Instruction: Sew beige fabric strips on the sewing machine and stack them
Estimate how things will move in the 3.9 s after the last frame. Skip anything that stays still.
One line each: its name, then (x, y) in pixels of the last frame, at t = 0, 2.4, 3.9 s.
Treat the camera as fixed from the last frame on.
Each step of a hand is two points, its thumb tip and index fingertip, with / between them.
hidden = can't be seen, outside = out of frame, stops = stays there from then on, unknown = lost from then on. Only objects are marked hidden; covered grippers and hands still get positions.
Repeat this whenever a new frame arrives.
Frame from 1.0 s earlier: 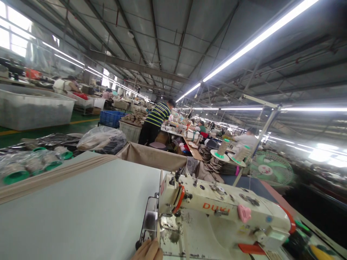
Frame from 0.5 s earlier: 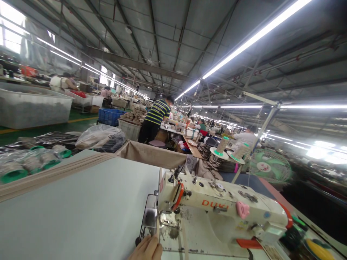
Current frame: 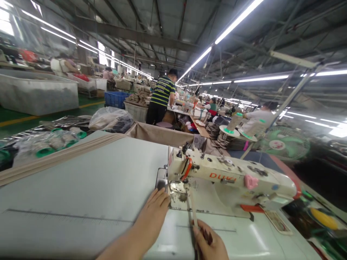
beige fabric strip: (169, 173) (168, 159) (131, 166)
beige fabric strip: (194, 215) (169, 208) (152, 181)
small metal thread snips: (205, 234) (174, 219) (146, 205)
left hand: (164, 206)/(171, 199) (165, 172)/(167, 173) (130, 203)/(128, 202)
right hand: (193, 226)/(190, 223) (170, 215)/(169, 202) (147, 196)/(141, 208)

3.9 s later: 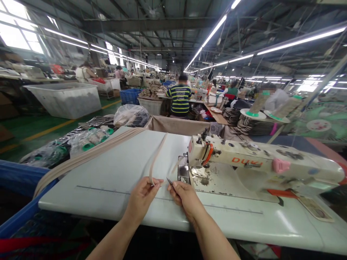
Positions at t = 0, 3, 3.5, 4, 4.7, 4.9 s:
beige fabric strip: (175, 167) hidden hidden (193, 192) (191, 183) (191, 179)
small metal thread snips: (172, 186) hidden hidden (211, 202) stops

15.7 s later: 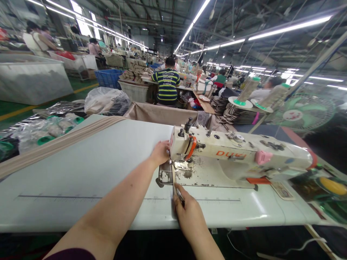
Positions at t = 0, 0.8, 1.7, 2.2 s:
beige fabric strip: hidden (167, 140) (132, 147) (125, 150)
beige fabric strip: (175, 186) (176, 183) (154, 165) (154, 165)
small metal thread snips: (181, 197) (185, 197) (151, 182) (144, 186)
right hand: (176, 195)/(174, 183) (179, 192)/(178, 183) (152, 177)/(147, 185) (145, 180)/(142, 189)

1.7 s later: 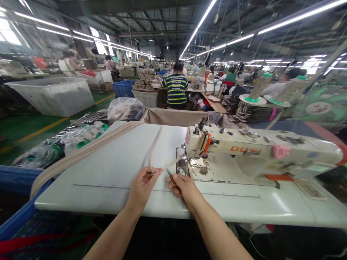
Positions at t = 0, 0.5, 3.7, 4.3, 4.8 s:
beige fabric strip: (173, 162) (173, 162) (191, 174) (191, 176) (190, 177)
small metal thread snips: (171, 177) (166, 179) (192, 186) (193, 192) (193, 195)
left hand: (160, 172)/(157, 171) (152, 179)/(150, 178) (161, 178)/(163, 168) (170, 184)/(172, 172) (188, 183)/(191, 173)
right hand: (172, 171)/(167, 180) (166, 174)/(163, 182) (197, 186)/(192, 173) (194, 191)/(193, 178) (194, 193)/(193, 178)

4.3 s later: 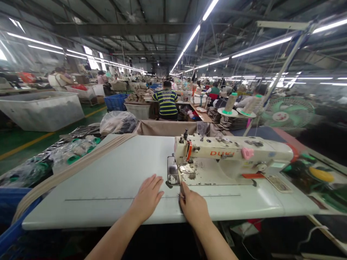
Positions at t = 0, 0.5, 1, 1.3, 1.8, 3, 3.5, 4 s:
beige fabric strip: (181, 182) (180, 183) (180, 181) (179, 180) (176, 162) (174, 153) (165, 145) (162, 148)
small metal thread snips: (183, 197) (183, 200) (184, 201) (185, 196) (196, 194) stops
left hand: (162, 192)/(163, 180) (178, 188)/(180, 179) (180, 191)/(181, 178) (180, 191)/(181, 178) (182, 188)/(180, 175) (174, 171)/(177, 167) (177, 165)/(180, 161) (175, 170)/(174, 171)
right hand: (183, 196)/(182, 183) (184, 198)/(183, 184) (184, 199)/(182, 184) (184, 197)/(182, 186) (196, 193)/(191, 187) (196, 196)/(191, 189) stops

